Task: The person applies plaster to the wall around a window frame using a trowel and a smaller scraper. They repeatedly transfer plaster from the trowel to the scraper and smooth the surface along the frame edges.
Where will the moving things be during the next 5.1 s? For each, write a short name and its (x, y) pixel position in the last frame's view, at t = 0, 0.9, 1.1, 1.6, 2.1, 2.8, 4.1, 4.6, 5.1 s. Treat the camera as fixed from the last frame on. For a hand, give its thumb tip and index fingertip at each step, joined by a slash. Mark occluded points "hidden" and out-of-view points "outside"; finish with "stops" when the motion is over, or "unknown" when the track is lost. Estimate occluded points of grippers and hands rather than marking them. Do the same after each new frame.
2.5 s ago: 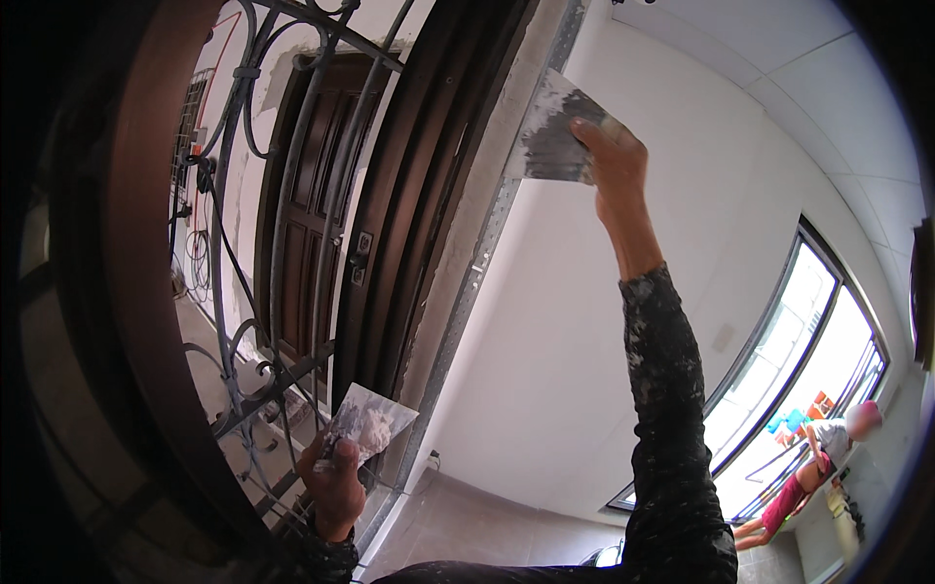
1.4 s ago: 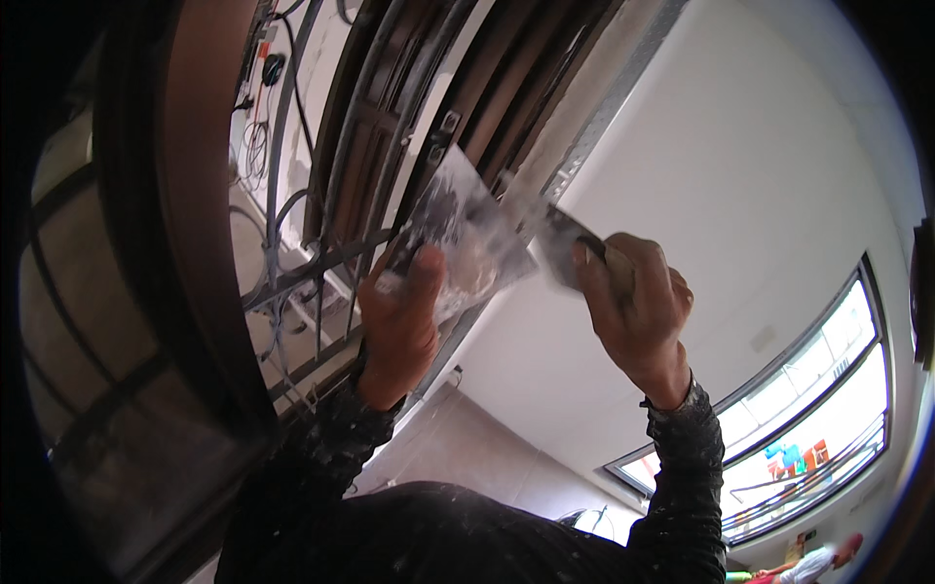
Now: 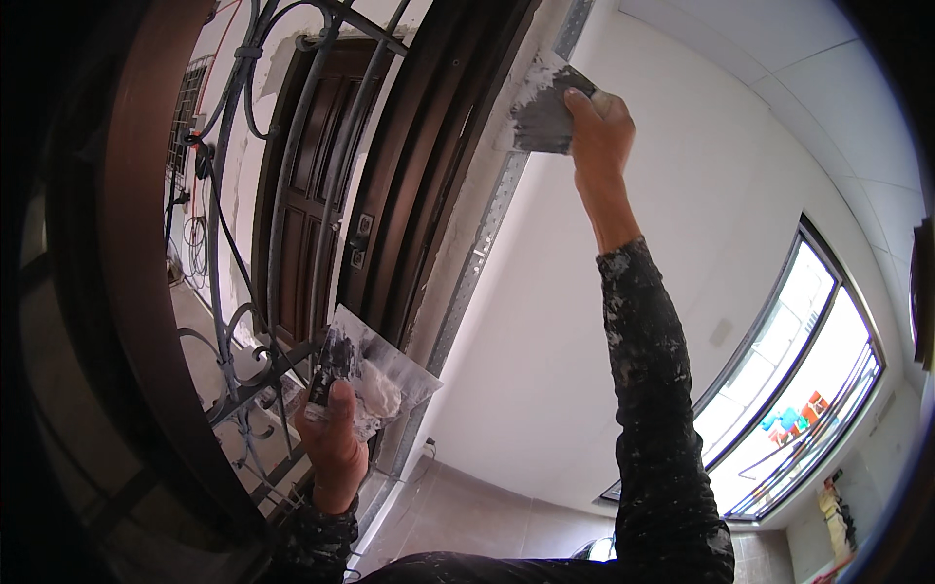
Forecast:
wide metal trowel with plaster lump: (371, 375) (373, 382) (373, 387) (373, 392) (393, 400) (393, 408) (390, 402) (441, 372) (425, 399)
smaller dark metal scraper: (549, 109) (587, 78) (594, 67) (623, 16) (568, 103) (586, 142) (633, 5) (593, 183) (558, 82)
left hand: (347, 390)/(335, 361) (350, 394)/(346, 368) (352, 397)/(347, 370) (348, 395)/(341, 370) (369, 406)/(379, 389) (366, 412)/(380, 400) (370, 404)/(377, 389) (408, 370)/(423, 339) (397, 396)/(410, 367)
right hand: (573, 96)/(581, 104) (574, 57)/(583, 45) (578, 51)/(587, 36) outside (600, 86)/(601, 92) (614, 126)/(614, 130) outside (621, 151)/(620, 147) (578, 61)/(590, 66)

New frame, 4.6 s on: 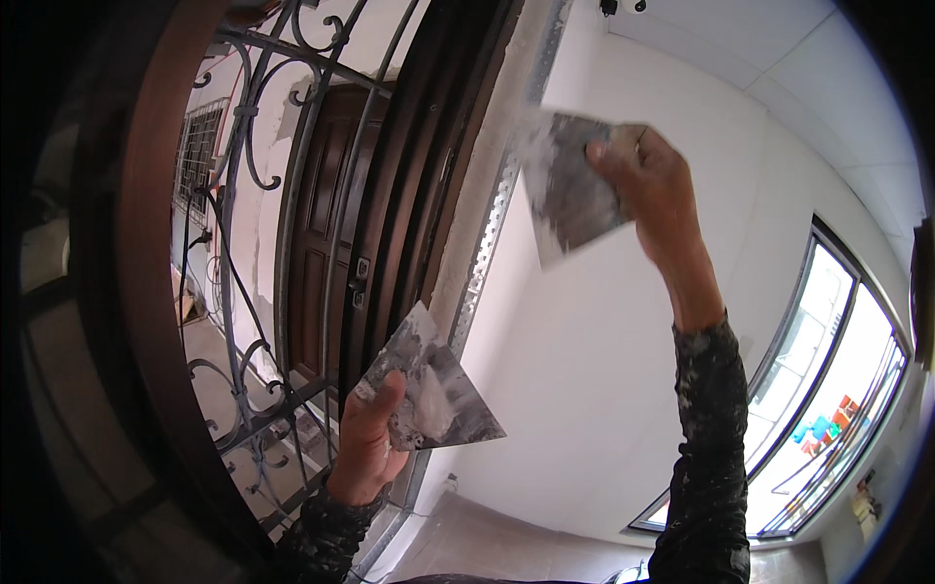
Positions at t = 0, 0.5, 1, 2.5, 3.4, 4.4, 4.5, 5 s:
wide metal trowel with plaster lump: (430, 387) (415, 415) (408, 421) (396, 426) (399, 411) (412, 401) (412, 407) (382, 385)
smaller dark metal scraper: (574, 182) (539, 94) (537, 92) (582, 80) (578, 213) (507, 400) (531, 358) (518, 406)
left hand: (393, 383)/(414, 355) (383, 410)/(401, 383) (376, 414)/(397, 389) (368, 416)/(387, 397) (368, 407)/(387, 381) (390, 404)/(400, 375) (394, 401)/(408, 378) (355, 372)/(376, 345)
right hand: (595, 144)/(599, 145) (553, 70)/(569, 74) (552, 70)/(569, 73) (558, 56)/(571, 31) (606, 164)/(592, 162) (539, 395)/(555, 369) (557, 362)/(581, 338) (535, 395)/(550, 379)

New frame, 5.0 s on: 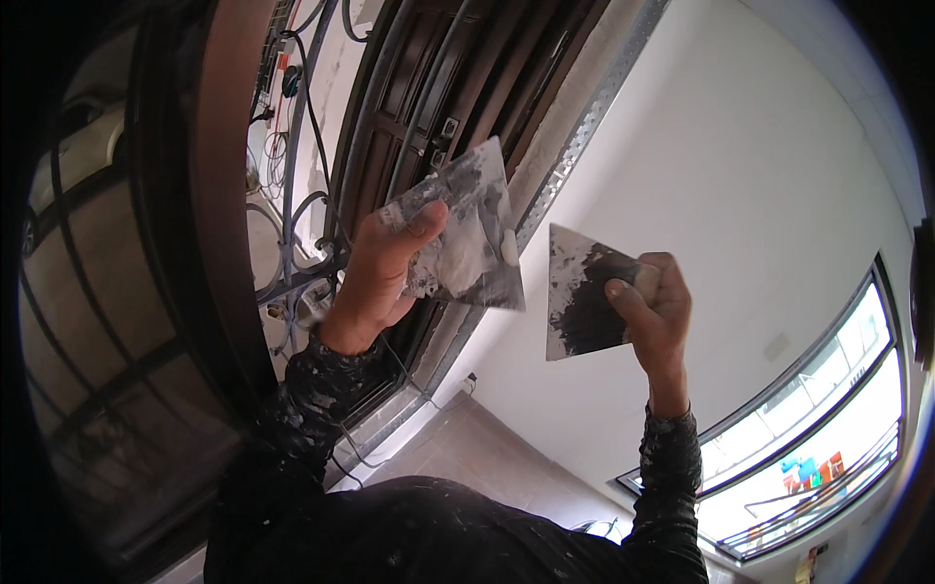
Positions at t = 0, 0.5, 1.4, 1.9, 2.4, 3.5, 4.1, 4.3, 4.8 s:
wide metal trowel with plaster lump: (465, 234) (429, 228) (419, 242) (422, 247) (423, 256) (417, 261) (491, 303) (467, 301) (452, 292)
smaller dark metal scraper: (587, 293) (658, 95) (658, 3) (714, 37) (694, 26) outside (581, 295) (636, 225) (668, 53)
left hand: (444, 210)/(464, 195) (394, 225)/(412, 225) (383, 237)/(401, 233) (387, 241)/(407, 230) (394, 254)/(407, 237) (389, 254)/(401, 235) (471, 272)/(491, 257) (432, 272)/(456, 254) (418, 266)/(437, 250)
right hand: (608, 286)/(624, 275) (689, 89)/(703, 102) outside (734, 18)/(732, 24) outside unknown

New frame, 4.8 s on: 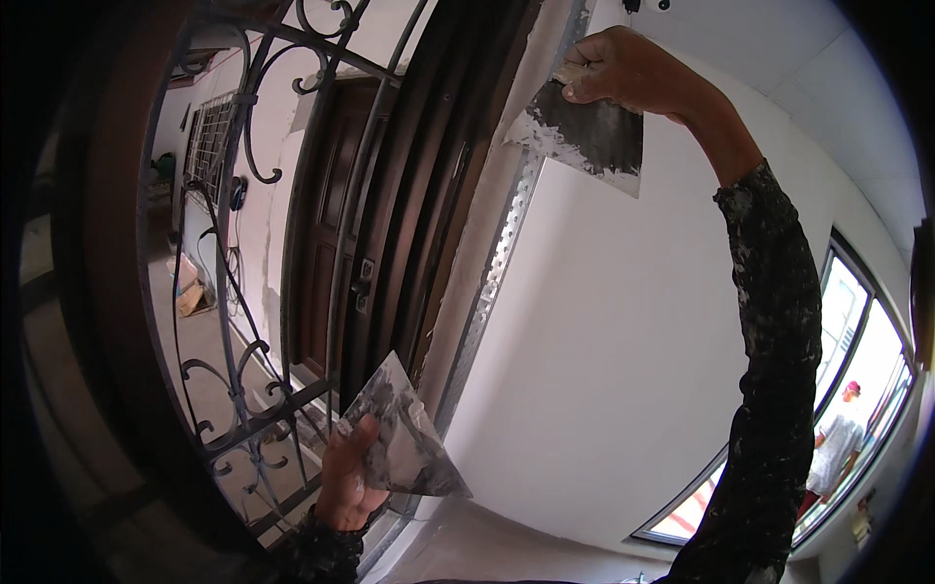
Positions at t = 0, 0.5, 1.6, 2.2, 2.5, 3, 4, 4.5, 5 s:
wide metal trowel with plaster lump: (403, 437) (406, 427) (398, 438) (471, 509) (507, 524) (513, 501) (421, 461) (426, 466) (432, 431)
smaller dark metal scraper: (586, 131) (593, 95) outside (556, 477) (555, 515) (568, 504) (489, 480) (501, 492) (516, 465)
left hand: (365, 418)/(382, 396) (374, 409)/(391, 389) (364, 435)/(380, 423) (454, 497)/(465, 490) (503, 508)/(505, 503) (500, 493)/(503, 478) (391, 482)/(407, 468) (392, 443)/(427, 423) (404, 441)/(410, 429)
right hand: (572, 100)/(581, 85) (568, 66)/(574, 46) outside (566, 446)/(555, 444) (559, 488)/(549, 489) (578, 493)/(567, 490) (515, 499)/(526, 494) (521, 470)/(516, 465) (537, 474)/(555, 451)

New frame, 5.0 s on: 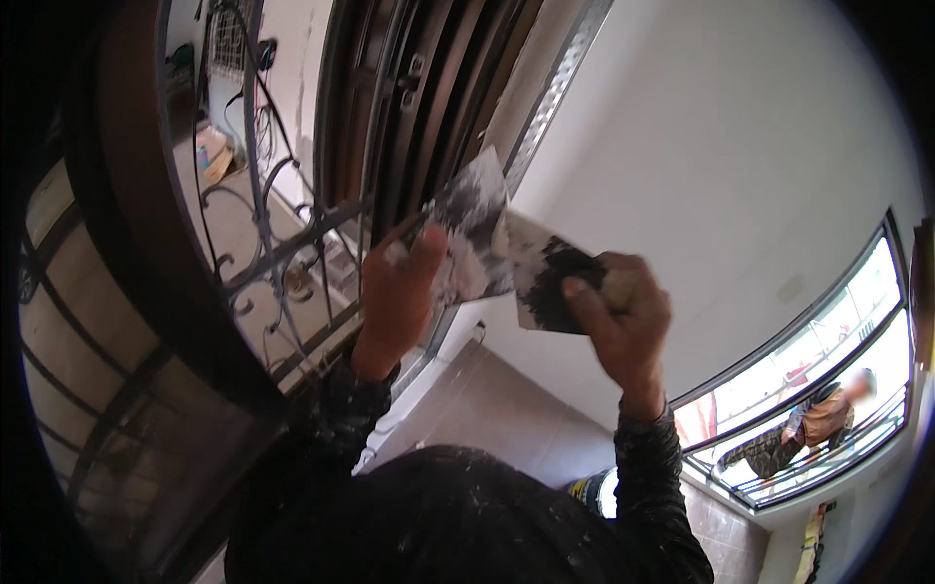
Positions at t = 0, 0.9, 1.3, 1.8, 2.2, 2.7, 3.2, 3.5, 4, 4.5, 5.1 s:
wide metal trowel with plaster lump: (465, 234) (406, 243) (413, 246) (405, 250) (402, 255) (401, 252) (414, 262) (410, 261) (404, 263) (413, 267) (419, 261)
smaller dark metal scraper: (551, 277) (592, 12) (598, 24) (647, 40) (644, 2) outside (652, 1) outside outside (659, 1) outside
left hand: (434, 240)/(441, 233) (360, 243)/(380, 248) (360, 245)/(382, 253) (359, 245)/(388, 254) (357, 249)/(388, 260) (365, 251)/(379, 230) (379, 267)/(392, 247) (374, 262)/(392, 246) (363, 252)/(395, 265) (373, 254)/(400, 272) (381, 246)/(411, 245)
right hand: (573, 290)/(593, 269) (626, 2)/(626, 4) (625, 19)/(634, 26) (641, 15)/(654, 8) outside unknown

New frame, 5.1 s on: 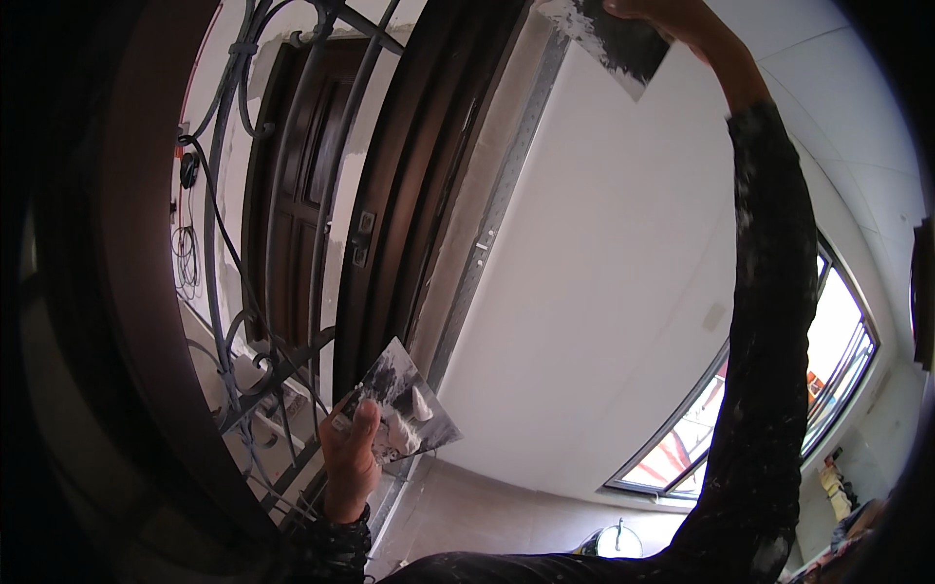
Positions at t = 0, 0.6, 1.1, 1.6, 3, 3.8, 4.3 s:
wide metal trowel with plaster lump: (399, 406) (440, 365) (419, 351) (387, 376) (378, 389) (376, 389) (390, 398)
smaller dark metal scraper: (617, 38) (545, 348) (531, 298) (506, 168) (564, 104) (603, 89) (559, 151)
left hand: (365, 399)/(386, 392) (394, 352)/(416, 323) (392, 359)/(391, 336) (348, 380)/(357, 354) (343, 388)/(353, 365) (345, 392)/(353, 370) (354, 393)/(371, 376)
right hand: (613, 12)/(626, 10) (555, 322)/(558, 316) (553, 295)/(576, 284) (531, 162)/(539, 168) (548, 79)/(567, 58) (601, 59)/(616, 54) (554, 126)/(564, 110)

